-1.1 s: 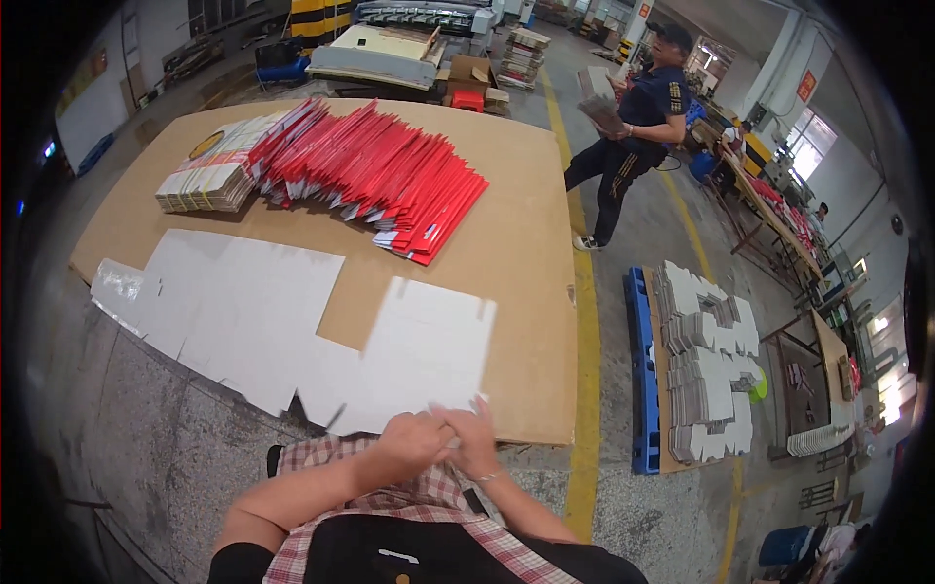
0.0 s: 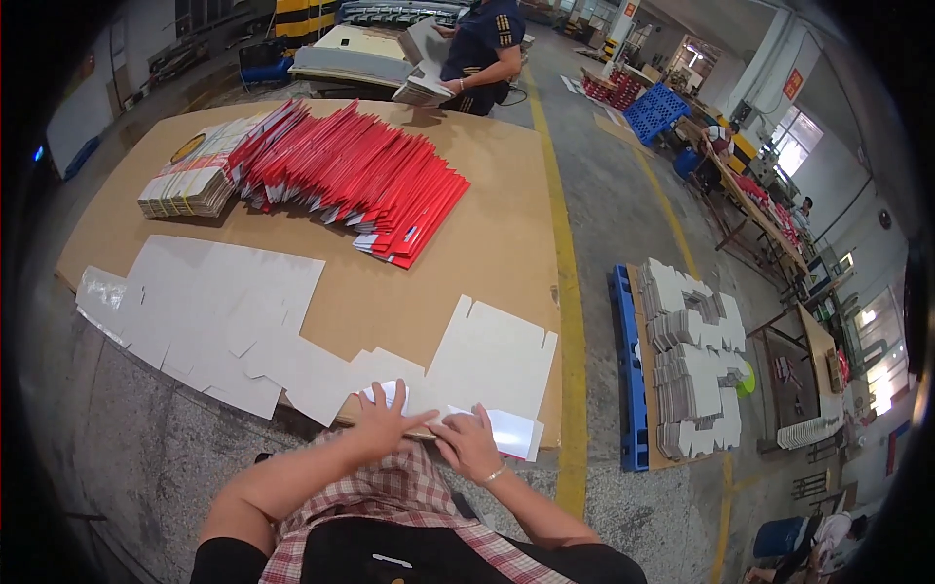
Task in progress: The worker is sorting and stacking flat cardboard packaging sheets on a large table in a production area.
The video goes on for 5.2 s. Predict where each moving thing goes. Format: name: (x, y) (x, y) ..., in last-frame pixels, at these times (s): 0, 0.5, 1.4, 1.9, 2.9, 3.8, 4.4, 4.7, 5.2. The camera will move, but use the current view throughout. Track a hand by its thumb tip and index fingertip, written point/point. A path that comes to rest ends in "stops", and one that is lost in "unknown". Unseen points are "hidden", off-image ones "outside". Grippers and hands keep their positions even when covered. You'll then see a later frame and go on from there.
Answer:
red and white cardboard box blank: (456, 383) (492, 414) (447, 400) (438, 396) (451, 388) (485, 351) (444, 229) stops
left hand: (405, 443)/(433, 407) (443, 473)/(451, 428) (379, 417)/(393, 409) (356, 427)/(366, 414) (395, 414)/(406, 386) (371, 369)/(369, 341) (373, 368)/(377, 343) (364, 390)/(362, 355) (285, 384)/(288, 380)
right hand: (439, 440)/(435, 430) (482, 443)/(494, 425) (474, 438)/(473, 404) (437, 433)/(437, 391) (433, 439)/(421, 409) (561, 363)/(564, 335) (460, 264)/(459, 261) (464, 398)/(461, 371) (445, 419)/(452, 385)

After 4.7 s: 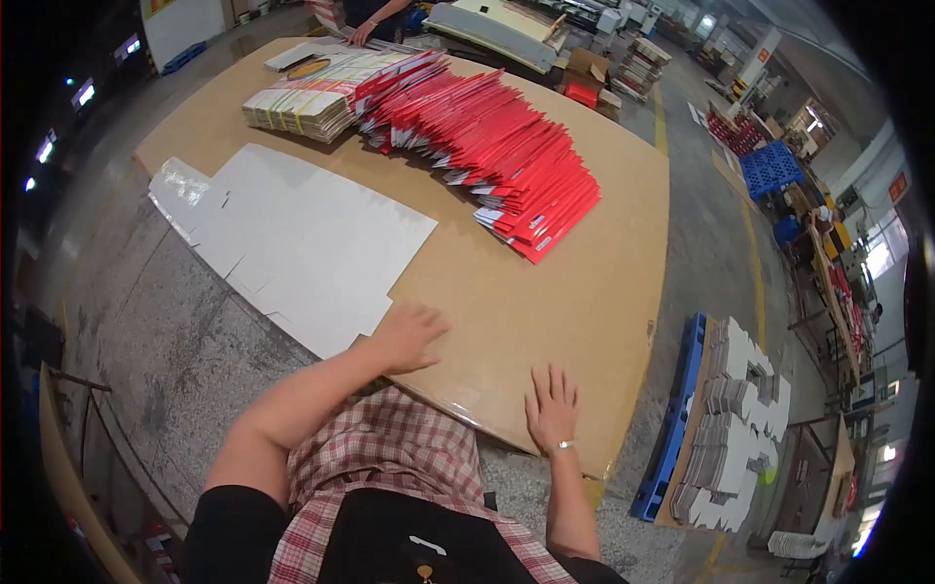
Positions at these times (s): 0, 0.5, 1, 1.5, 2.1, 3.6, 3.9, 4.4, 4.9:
red and white cardboard box blank: (299, 245) (314, 242) (522, 382) (530, 390) (535, 416) (508, 373) (516, 375) (523, 375) (525, 374)
left hand: (435, 362)/(445, 327) (357, 334)/(361, 331) (454, 415)/(469, 395) (446, 409)/(477, 395) (473, 453)/(507, 439) (417, 383)/(424, 361) (356, 346)/(375, 336) (416, 341)/(424, 314) (448, 384)/(466, 355)
right hand: (530, 400)/(537, 373) (506, 415)/(525, 385) (537, 458)/(547, 445) (497, 421)/(500, 409) (481, 449)/(470, 462) (467, 418)/(482, 379) (476, 418)/(490, 375) (479, 416)/(475, 384) (473, 421)/(464, 394)

